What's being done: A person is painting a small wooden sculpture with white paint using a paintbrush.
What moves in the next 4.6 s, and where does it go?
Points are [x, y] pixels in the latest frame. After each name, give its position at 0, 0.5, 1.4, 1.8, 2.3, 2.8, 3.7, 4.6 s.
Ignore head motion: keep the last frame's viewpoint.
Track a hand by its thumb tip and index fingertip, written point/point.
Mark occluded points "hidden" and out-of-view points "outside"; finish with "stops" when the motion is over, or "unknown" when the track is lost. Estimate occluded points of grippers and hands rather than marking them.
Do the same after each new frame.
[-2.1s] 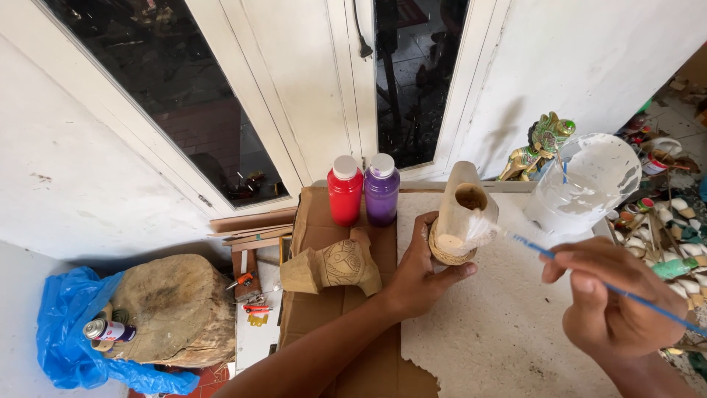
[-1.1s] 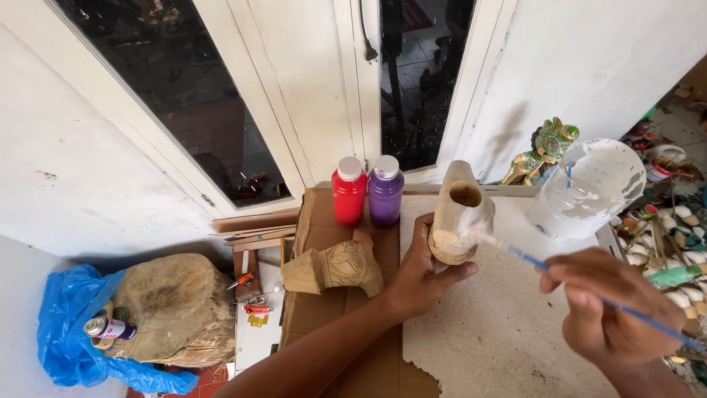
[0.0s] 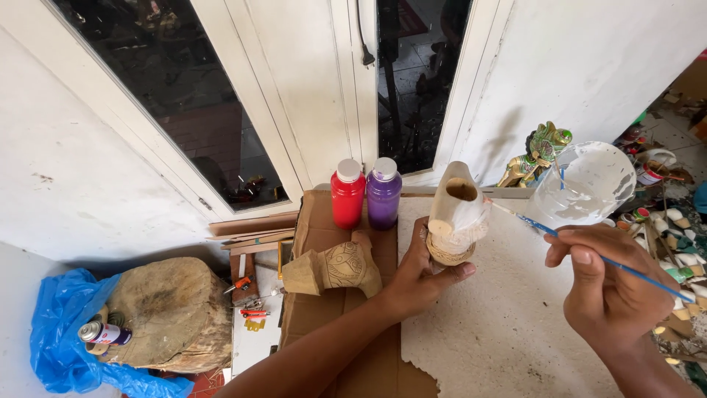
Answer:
carved wooden sculpture with partial white paint: [456, 216] [454, 215] [465, 219] [461, 220] [462, 221] [465, 222] [470, 224] [462, 221]
thin blue paintbrush: [589, 252] [595, 246] [582, 272] [575, 278] [582, 276] [588, 272] [602, 268] [604, 271]
left hand: [470, 268]/[447, 224] [467, 268]/[450, 216] [475, 272]/[445, 239] [476, 275]/[449, 236] [475, 276]/[449, 236] [476, 277]/[451, 238] [477, 279]/[453, 237] [469, 270]/[450, 222]
right hand: [582, 244]/[564, 234] [586, 236]/[568, 229] [576, 261]/[554, 248] [570, 272]/[548, 256] [577, 268]/[555, 254] [589, 264]/[569, 254] [603, 261]/[584, 250] [617, 271]/[589, 259]

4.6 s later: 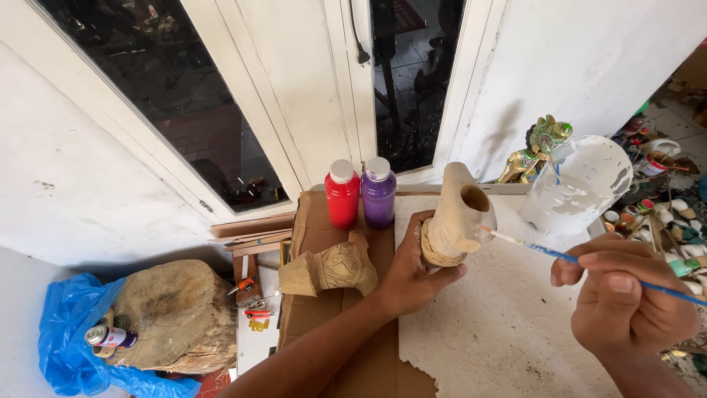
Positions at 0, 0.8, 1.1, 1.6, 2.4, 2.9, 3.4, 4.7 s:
thin blue paintbrush: [597, 266] [593, 271] [596, 255] [589, 271] [587, 270] [590, 256] [593, 252] [556, 261]
right hand: [609, 266]/[582, 254] [599, 272]/[572, 257] [598, 255]/[569, 243] [599, 272]/[566, 261] [602, 268]/[571, 259] [597, 253]/[569, 245] [592, 248]/[564, 240] [555, 256]/[532, 243]

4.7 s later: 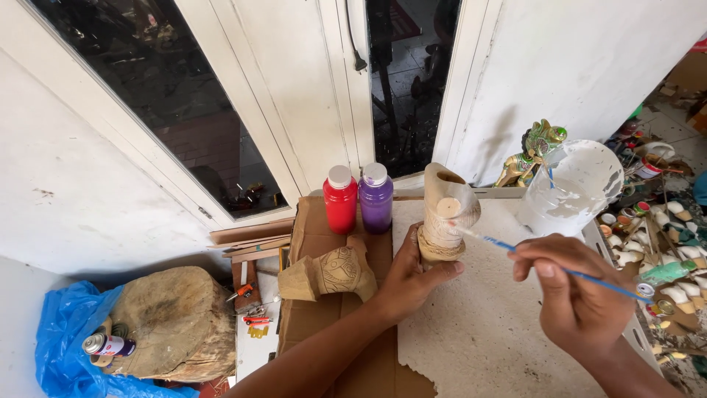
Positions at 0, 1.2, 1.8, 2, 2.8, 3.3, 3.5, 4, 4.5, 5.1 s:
thin blue paintbrush: [549, 263] [573, 241] [537, 265] [554, 257] [534, 267] [542, 271] [533, 266] stops
right hand: [547, 258]/[525, 246] [567, 236]/[546, 226] [533, 261]/[510, 249] [546, 249]/[523, 239] [524, 268]/[509, 255] [527, 269]/[510, 256] [521, 266]/[504, 252] stops

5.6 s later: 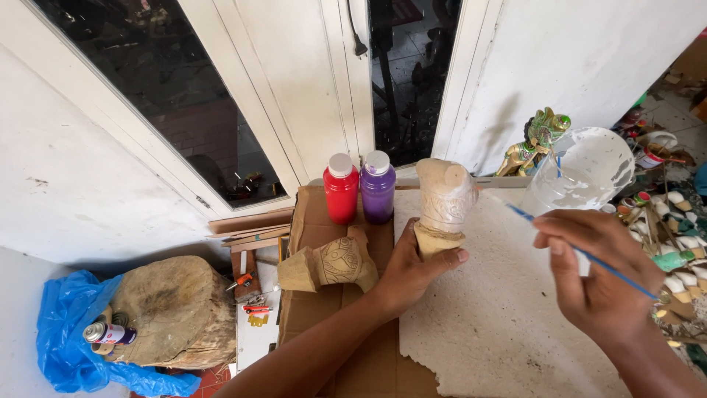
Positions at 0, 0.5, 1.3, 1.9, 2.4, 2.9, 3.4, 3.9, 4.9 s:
carved wooden sculpture with partial white paint: [444, 207] [452, 209] [450, 215] [451, 215] [449, 215] [456, 216] [452, 217] [452, 219] [459, 228]
thin blue paintbrush: [569, 243] [664, 168] [663, 171] [658, 181] [667, 180] [671, 186] [578, 271] [583, 274] [615, 238]
left hand: [462, 254]/[444, 230] [473, 265]/[437, 231] [463, 265]/[458, 235] [472, 265]/[440, 222] [469, 263]/[439, 223] [475, 266]/[439, 226] [476, 266]/[437, 227] [477, 267]/[440, 219] [469, 264]/[427, 224]
right hand: [553, 238]/[540, 222] [688, 172]/[668, 170] [663, 164]/[659, 165] [664, 174]/[645, 176] [677, 171]/[662, 175] [705, 198]/[679, 188] [570, 264]/[548, 245] [576, 266]/[551, 248] [619, 234]/[589, 225]

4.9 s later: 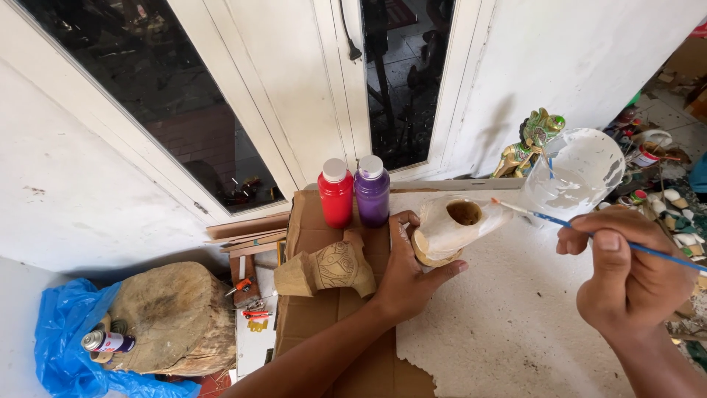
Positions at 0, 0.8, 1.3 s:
thin blue paintbrush: [602, 235] [611, 262] [609, 258]
right hand: [605, 232]/[577, 223] [607, 252]/[578, 238] [601, 253]/[578, 238]

